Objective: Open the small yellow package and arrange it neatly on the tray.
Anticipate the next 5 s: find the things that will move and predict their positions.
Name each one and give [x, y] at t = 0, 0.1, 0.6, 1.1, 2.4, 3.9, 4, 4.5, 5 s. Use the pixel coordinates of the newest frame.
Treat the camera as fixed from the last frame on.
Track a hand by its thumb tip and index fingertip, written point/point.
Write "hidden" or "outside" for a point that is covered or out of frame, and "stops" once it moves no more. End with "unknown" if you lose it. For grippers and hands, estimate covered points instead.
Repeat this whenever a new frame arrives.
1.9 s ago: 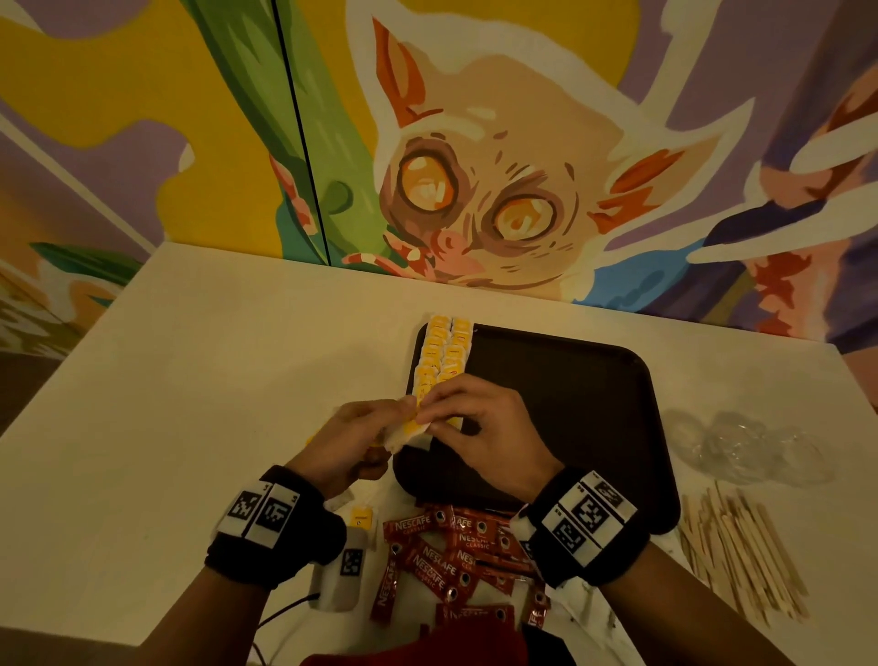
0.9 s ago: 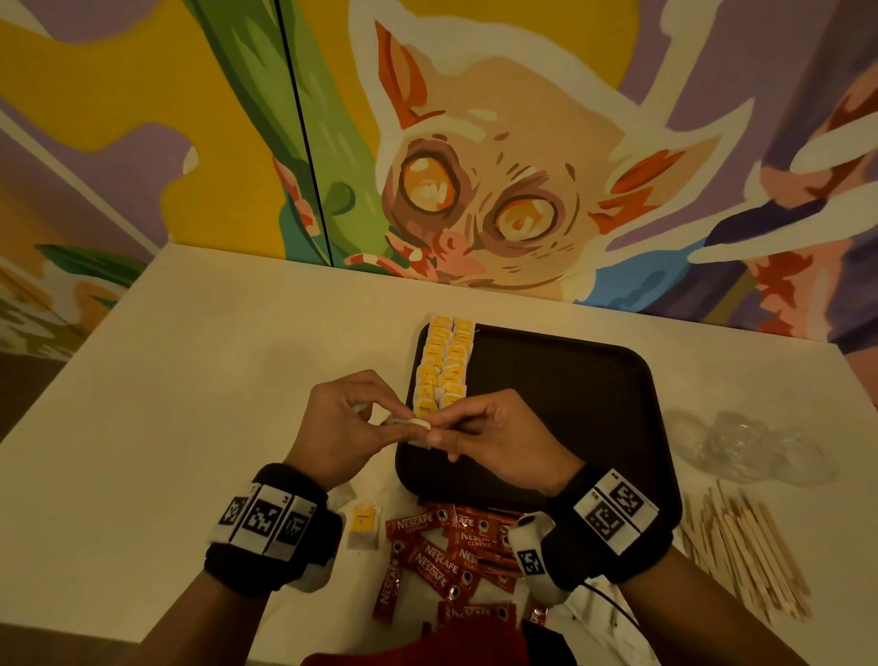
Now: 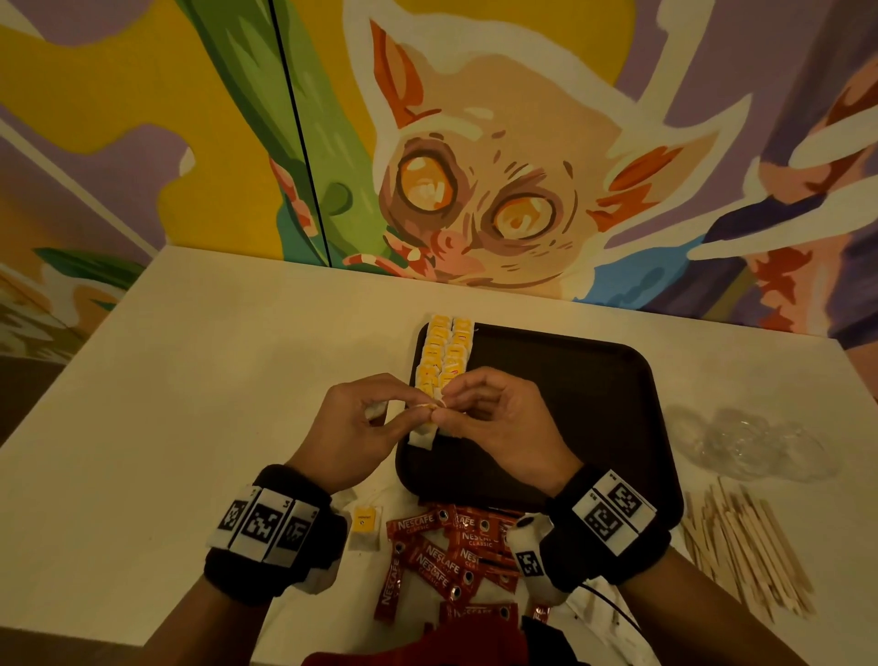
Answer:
tea bag with yellow tag: [427, 409] [427, 409] [444, 426] [437, 417] [447, 415] hidden hidden hidden hidden
tea bag with yellow tag: hidden hidden hidden hidden hidden [379, 443] [383, 442] [392, 437] [419, 432]
left hand: [429, 411]/[438, 402] [428, 408]/[433, 401] [440, 432]/[449, 423] [439, 412]/[440, 408] [408, 395]/[413, 398] [368, 388]/[402, 409] [374, 387]/[410, 409] [391, 402]/[415, 424] [411, 415]/[422, 414]
right hand: [438, 418]/[443, 393] [440, 413]/[444, 395] [439, 393]/[446, 372] [447, 401]/[436, 393] [449, 413]/[445, 412] [401, 433]/[403, 422] [387, 456]/[391, 433] [418, 418]/[407, 416] [434, 409]/[419, 402]

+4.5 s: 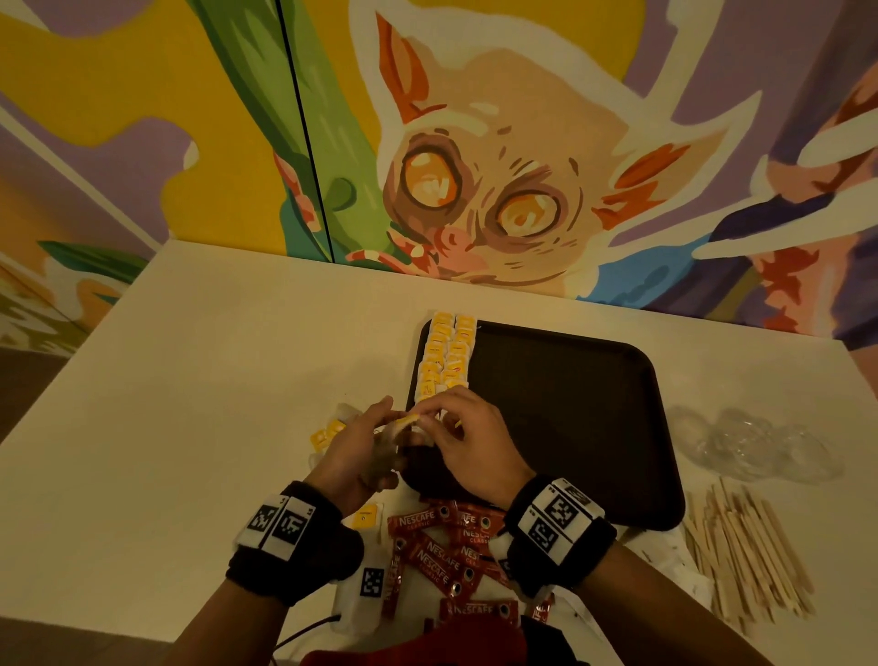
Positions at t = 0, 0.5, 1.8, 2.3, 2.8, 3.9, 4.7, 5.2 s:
tea bag with yellow tag: [394, 434] [422, 429] [439, 417] [419, 391] [420, 424] hidden hidden [420, 437]
tea bag with green tag: hidden hidden hidden hidden hidden [375, 429] [411, 401] [415, 405]
left hand: [393, 399]/[417, 421] [413, 412]/[425, 411] [430, 410]/[437, 405] [407, 382]/[408, 375] [384, 396]/[389, 398] [349, 363]/[394, 378] [398, 397]/[403, 396] [410, 396]/[416, 389]
right hand: [420, 415]/[409, 413] [437, 406]/[421, 399] [446, 388]/[438, 376] [431, 397]/[421, 394] [425, 423]/[423, 426] [395, 426]/[399, 417] [418, 410]/[417, 395] [439, 398]/[434, 392]

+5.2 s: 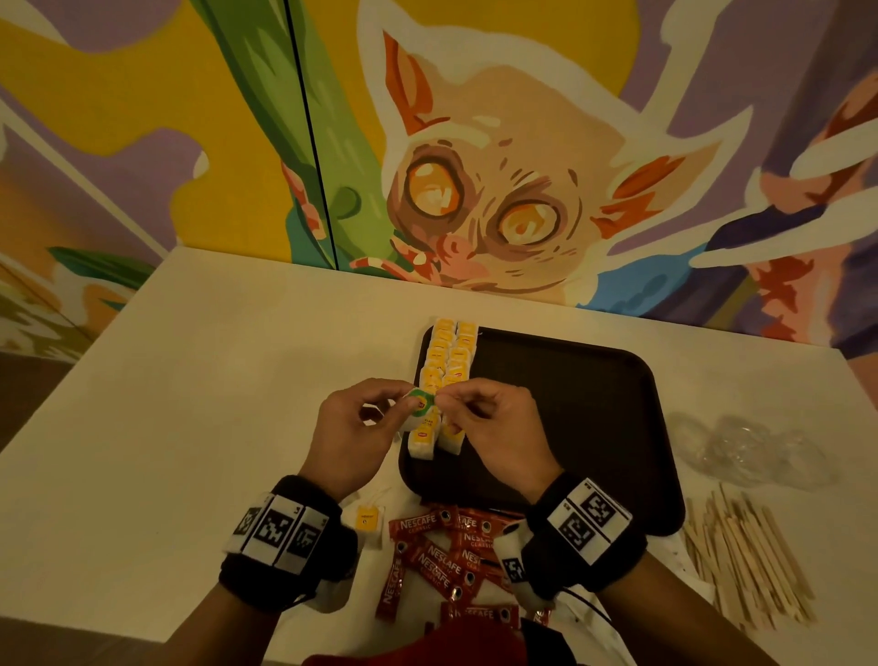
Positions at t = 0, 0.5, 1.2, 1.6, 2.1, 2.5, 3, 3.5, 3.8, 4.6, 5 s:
tea bag with green tag: [418, 406] [430, 419] [433, 407] [448, 429] [449, 442] stops
tea bag with yellow tag: hidden hidden hidden [328, 433] [328, 433] [328, 433] [328, 433] [331, 423] [326, 419] [299, 425] [326, 426]
white tea bag with yellow tag: hidden hidden hidden hidden [331, 463] [331, 463] [325, 482] [358, 474] hidden hidden hidden
tea bag with yellow tag: hidden hidden hidden hidden [395, 431] [395, 431] [395, 431] [395, 431] [384, 426] [351, 410] [357, 424]
left hand: [413, 398]/[419, 391] [427, 417]/[436, 413] [424, 395]/[427, 390] [404, 430]/[409, 425] [373, 501]/[375, 486] [379, 526]/[372, 496] [285, 503]/[304, 494] [356, 447]/[331, 409] [354, 446]/[348, 422] [324, 427]/[322, 419] [355, 376]/[374, 396]
right hand: [441, 400]/[437, 394] [447, 404]/[440, 406] [448, 400]/[432, 399] [448, 425]/[449, 423] [448, 445]/[455, 438] [433, 434]/[436, 423] [344, 499]/[331, 482] [359, 481]/[360, 476] [372, 419]/[380, 396] [347, 399]/[356, 403] [358, 427]/[352, 419]

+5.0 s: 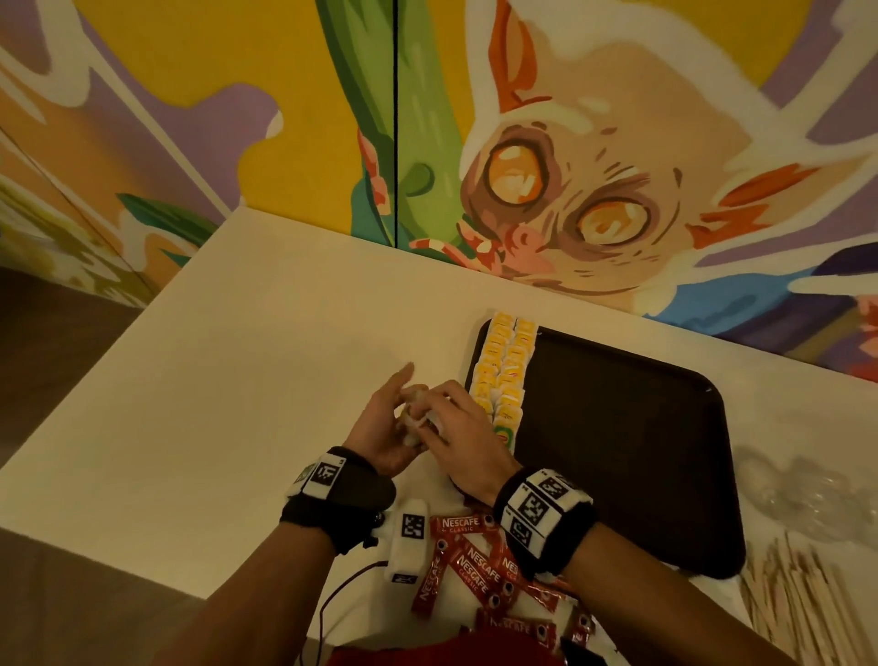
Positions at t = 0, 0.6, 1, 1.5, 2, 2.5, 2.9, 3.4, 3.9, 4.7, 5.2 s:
tea bag with yellow tag: [392, 422] [437, 430] [464, 440] hidden hidden hidden hidden [463, 431] [457, 442] [460, 403] [491, 417]
white tea bag with yellow tag: hidden hidden hidden [479, 405] [481, 416] [447, 416] [441, 419] [464, 423] [471, 423] [518, 422] [531, 411]
tea bag with yellow tag: [416, 419] [498, 421] [513, 420] [523, 415] [517, 428] [474, 450] [471, 449] [491, 465] stops
left hand: [417, 368]/[434, 392] [458, 391]/[453, 395] [486, 418]/[481, 415] [515, 409]/[512, 421] [509, 423]/[504, 420] [472, 412]/[470, 429] [468, 417]/[468, 427] [487, 437]/[483, 416] [487, 438]/[482, 432] [456, 405]/[466, 406] [507, 401]/[511, 418]
right hand: [416, 422]/[410, 413] [498, 421]/[495, 398] [518, 420]/[522, 413] [510, 431]/[518, 430] [504, 432]/[500, 431] [463, 452]/[469, 450] [485, 450]/[481, 437] [487, 406]/[478, 406] [491, 422]/[483, 412] [509, 429]/[508, 415] [516, 421]/[529, 407]

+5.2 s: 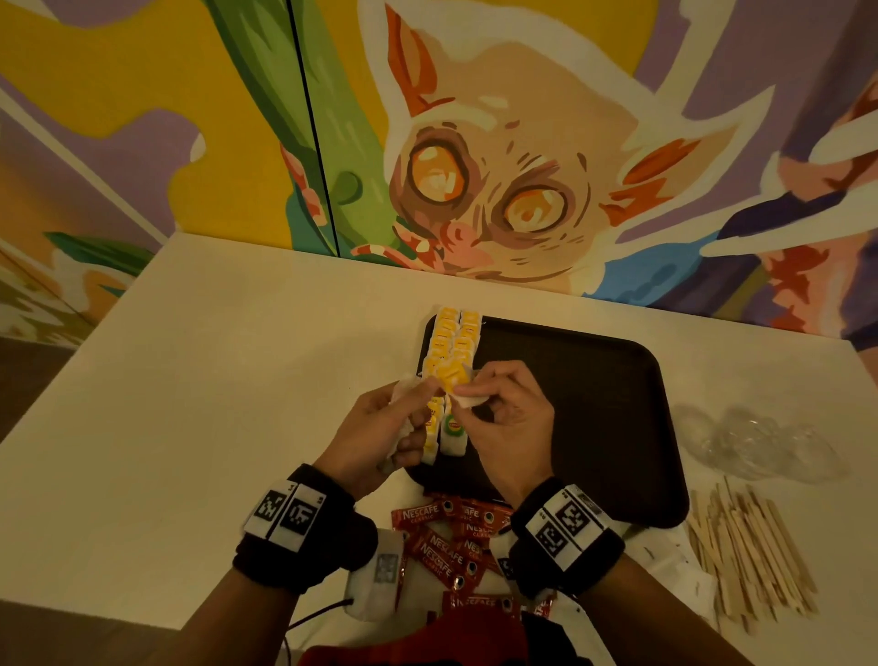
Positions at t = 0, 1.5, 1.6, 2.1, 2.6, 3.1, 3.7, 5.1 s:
tea bag with yellow tag: [406, 394] [402, 392] [404, 391] [413, 400] [402, 390] [396, 415] [412, 442] [410, 412]
white tea bag with yellow tag: [460, 390] [446, 393] [450, 392] [464, 400] [446, 392] [456, 430] [450, 447] hidden
left hand: [435, 382]/[441, 399] [437, 384]/[444, 373] [441, 384]/[446, 372] [446, 392]/[459, 375] [429, 377]/[443, 364] [417, 412]/[422, 404] [435, 447]/[412, 432] [418, 414]/[421, 403]
right hand: [449, 401]/[457, 386] [458, 381]/[465, 364] [460, 378]/[467, 359] [465, 367]/[472, 344] [463, 387]/[446, 373] [459, 421]/[458, 416] [440, 457]/[466, 427] [415, 398]/[418, 399]

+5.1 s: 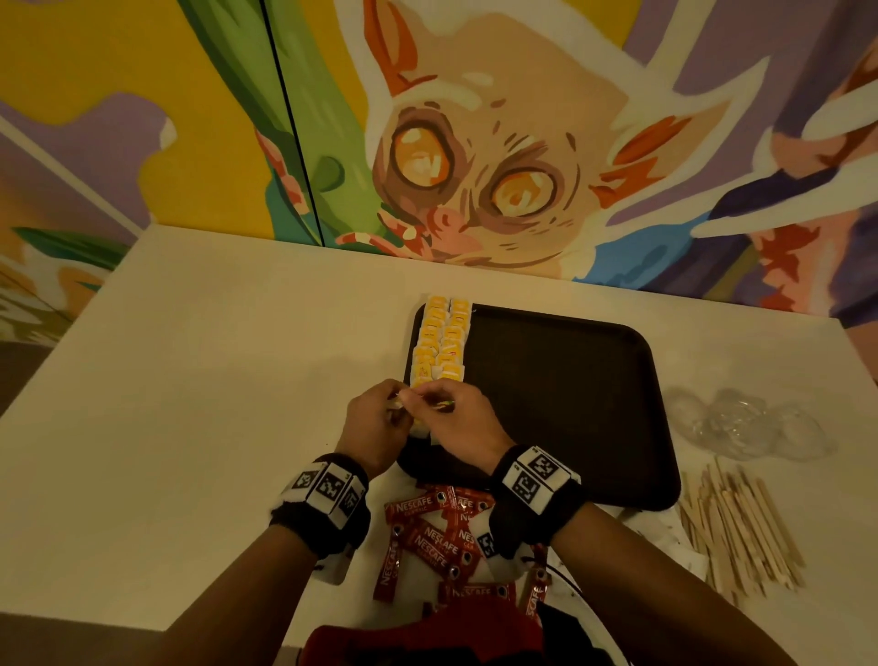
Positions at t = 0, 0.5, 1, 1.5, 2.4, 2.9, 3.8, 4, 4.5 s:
tea bag with yellow tag: hidden hidden hidden hidden [362, 385] [358, 404] [353, 434] [359, 432] [375, 453]
tea bag with yellow tag: [399, 405] [396, 413] [408, 413] [414, 426] [424, 390] [417, 406] [417, 434] [417, 434] hidden
left hand: [408, 407]/[411, 395] [405, 425]/[400, 402] [425, 415]/[434, 388] [413, 415]/[417, 407] [413, 370]/[415, 366] [385, 377]/[388, 377] [341, 367]/[390, 384] [342, 358]/[395, 374] [372, 364]/[418, 382]
right hand: [404, 391]/[408, 392] [415, 409]/[413, 400] [420, 416]/[411, 405] [425, 413]/[413, 404] [428, 385]/[412, 375] [417, 398]/[417, 407] [425, 418]/[422, 407] [421, 392]/[417, 384] [387, 443]/[376, 439]

